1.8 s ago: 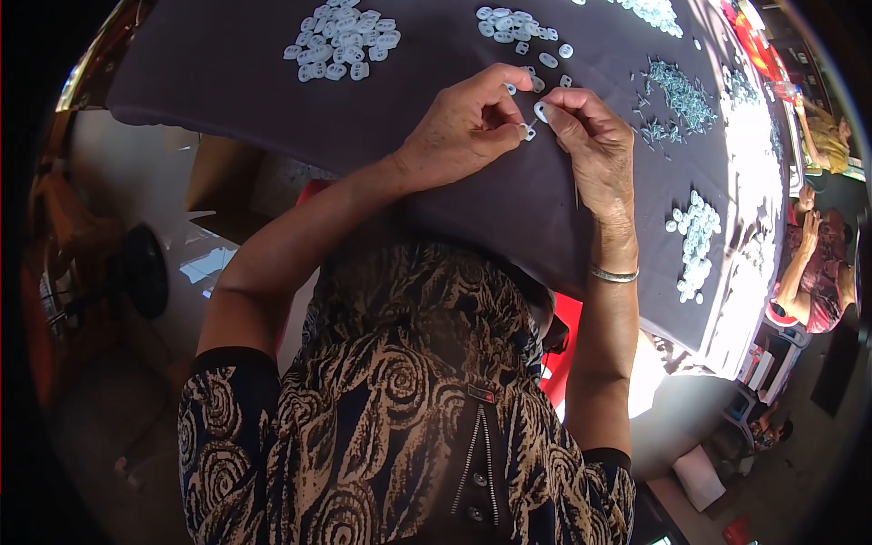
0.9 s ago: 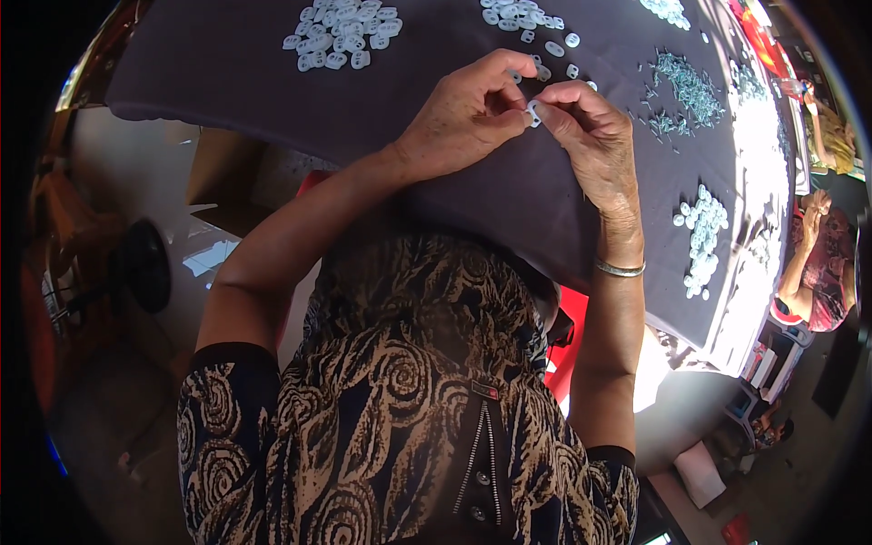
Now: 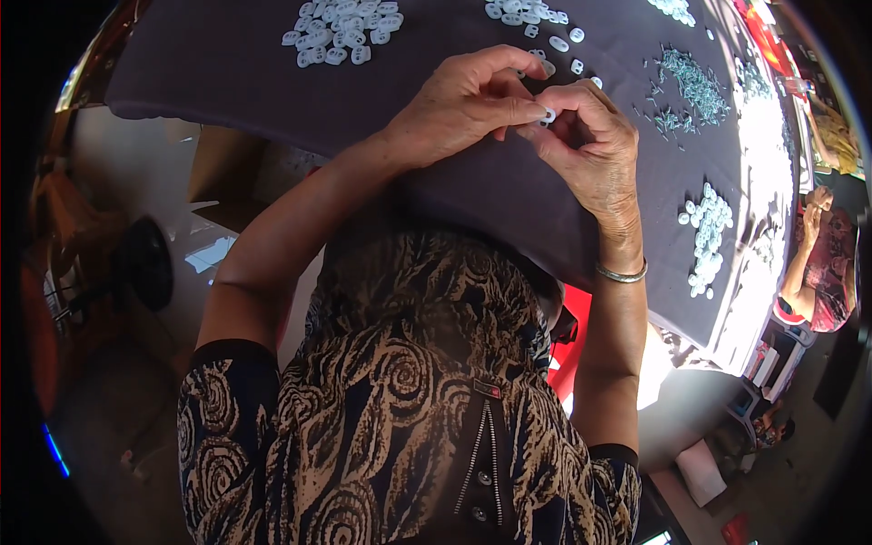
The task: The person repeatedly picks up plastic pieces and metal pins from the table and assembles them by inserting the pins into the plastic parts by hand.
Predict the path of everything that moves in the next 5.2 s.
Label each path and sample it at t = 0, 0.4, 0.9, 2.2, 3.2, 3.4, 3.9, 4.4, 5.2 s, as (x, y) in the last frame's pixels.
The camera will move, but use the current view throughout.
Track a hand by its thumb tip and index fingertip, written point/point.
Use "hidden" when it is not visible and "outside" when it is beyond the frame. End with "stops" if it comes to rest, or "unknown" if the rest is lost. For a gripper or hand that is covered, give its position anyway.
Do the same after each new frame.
small white plastic insert: hidden hidden hidden (487, 32) (537, 105) (539, 106) (532, 112) (543, 117) (547, 114)
left hand: (541, 109)/(548, 82) (537, 112)/(544, 80) (526, 112)/(552, 90) (484, 35)/(484, 39) (533, 113)/(547, 70) (535, 109)/(550, 72) (526, 112)/(538, 77) (536, 117)/(543, 75) (540, 114)/(543, 71)
right hand: (532, 126)/(544, 103) (513, 130)/(539, 100) (508, 128)/(535, 128) (541, 50)/(555, 49) (553, 109)/(557, 97) (551, 114)/(565, 90) (546, 118)/(553, 98) (636, 106)/(642, 105) (562, 92)/(555, 92)

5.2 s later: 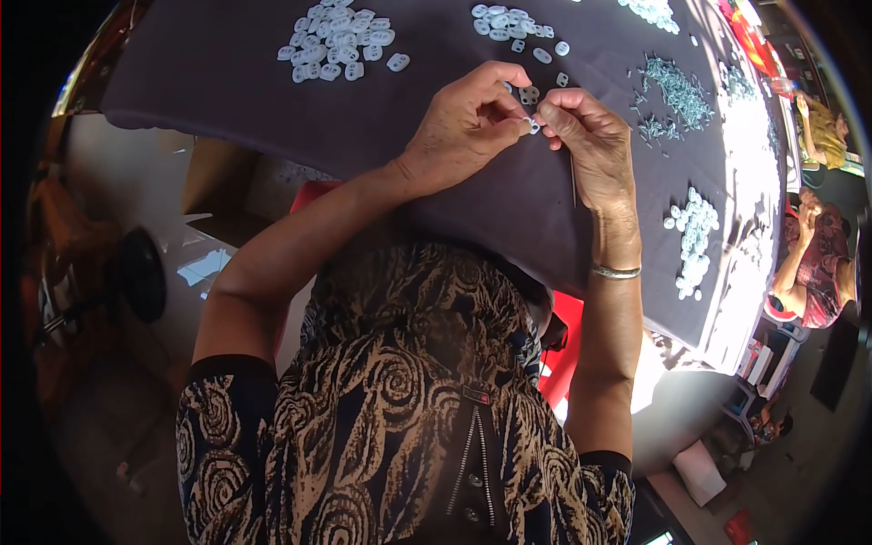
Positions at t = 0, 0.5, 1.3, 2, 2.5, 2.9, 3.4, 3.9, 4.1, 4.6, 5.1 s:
small white plastic insert: (533, 127) (532, 126) (531, 128) (526, 135) (497, 95) (483, 75) (488, 79) (487, 80) (487, 80) (494, 85) (530, 133)
white oval plastic shell: (567, 119) (567, 119) (567, 119) (567, 119) (567, 119) (567, 119) (567, 119) (562, 123) (564, 122) (569, 118) (542, 109)
thin metal pin: (534, 117) (532, 118) (528, 120) hidden hidden (482, 64) (487, 68) (490, 71) (489, 70) (496, 74) hidden
left hand: (526, 127)/(529, 85) (525, 127)/(528, 86) (524, 126)/(528, 87) (524, 130)/(520, 111) (492, 99)/(491, 71) (477, 75)/(471, 44) (479, 79)/(478, 71) (484, 81)/(482, 64) (480, 84)/(478, 54) (488, 89)/(483, 65) (522, 132)/(525, 97)
right hand: (548, 104)/(541, 105) (542, 109)/(534, 108) (533, 111)/(529, 112) (524, 120)/(530, 125) (589, 96)/(581, 96) (556, 89)/(554, 85) (591, 96)/(589, 93) (570, 123)/(574, 113) (568, 123)/(572, 117) (570, 122)/(573, 114) (549, 106)/(542, 101)

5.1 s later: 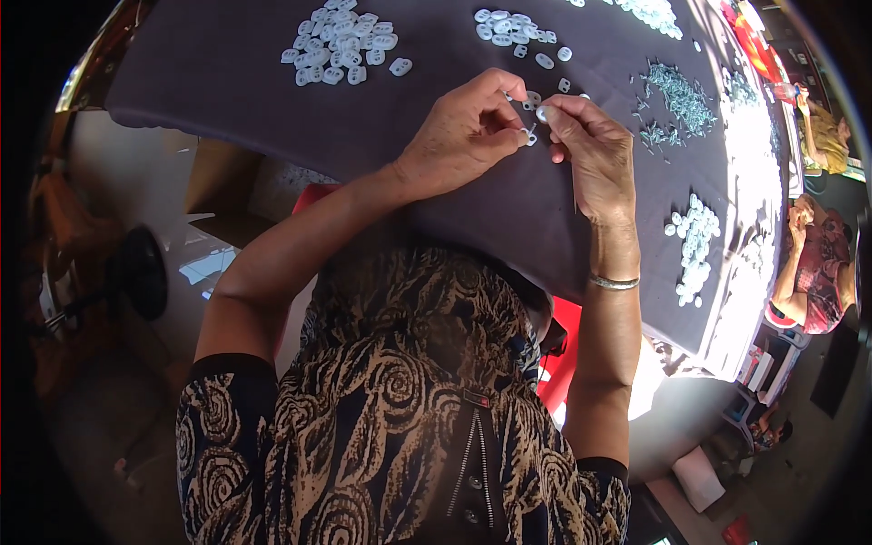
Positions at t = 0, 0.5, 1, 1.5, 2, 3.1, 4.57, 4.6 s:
white oval plastic shell: (542, 114) (537, 110) (533, 120) (529, 124) (525, 123) (527, 138) hidden hidden
left hand: (522, 137)/(525, 102) (519, 134)/(523, 99) (516, 137)/(527, 101) (518, 140)/(527, 99) (520, 129)/(522, 95) (526, 135)/(531, 111) (394, 24)/(398, 17) (397, 21)/(400, 13)
right hand: (550, 111)/(542, 106) (548, 106)/(537, 101) (545, 115)/(534, 108) (538, 118)/(530, 112) (534, 124)/(529, 115) (501, 150)/(520, 124) (587, 105)/(585, 120) (579, 105)/(580, 117)

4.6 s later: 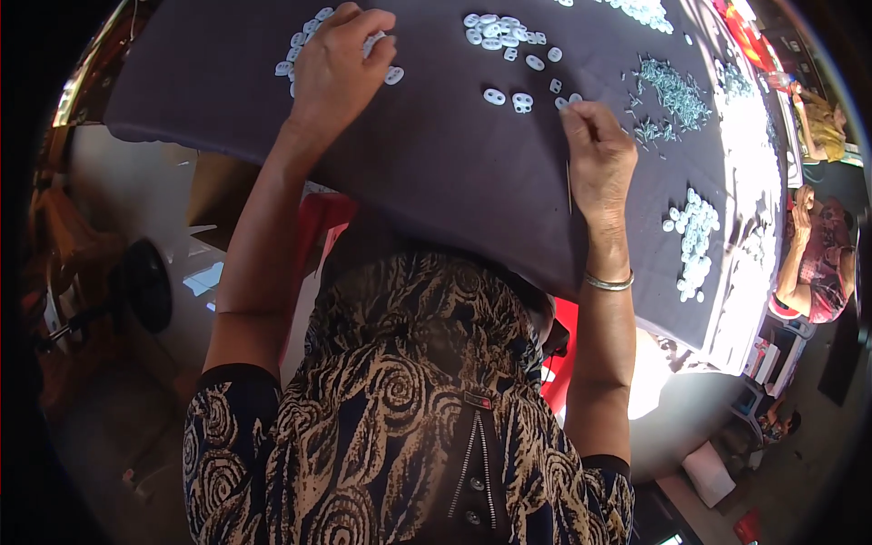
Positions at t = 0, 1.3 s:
left hand: (388, 30)/(391, 22) (505, 110)/(516, 88)
right hand: (573, 105)/(574, 117) (533, 129)/(539, 125)

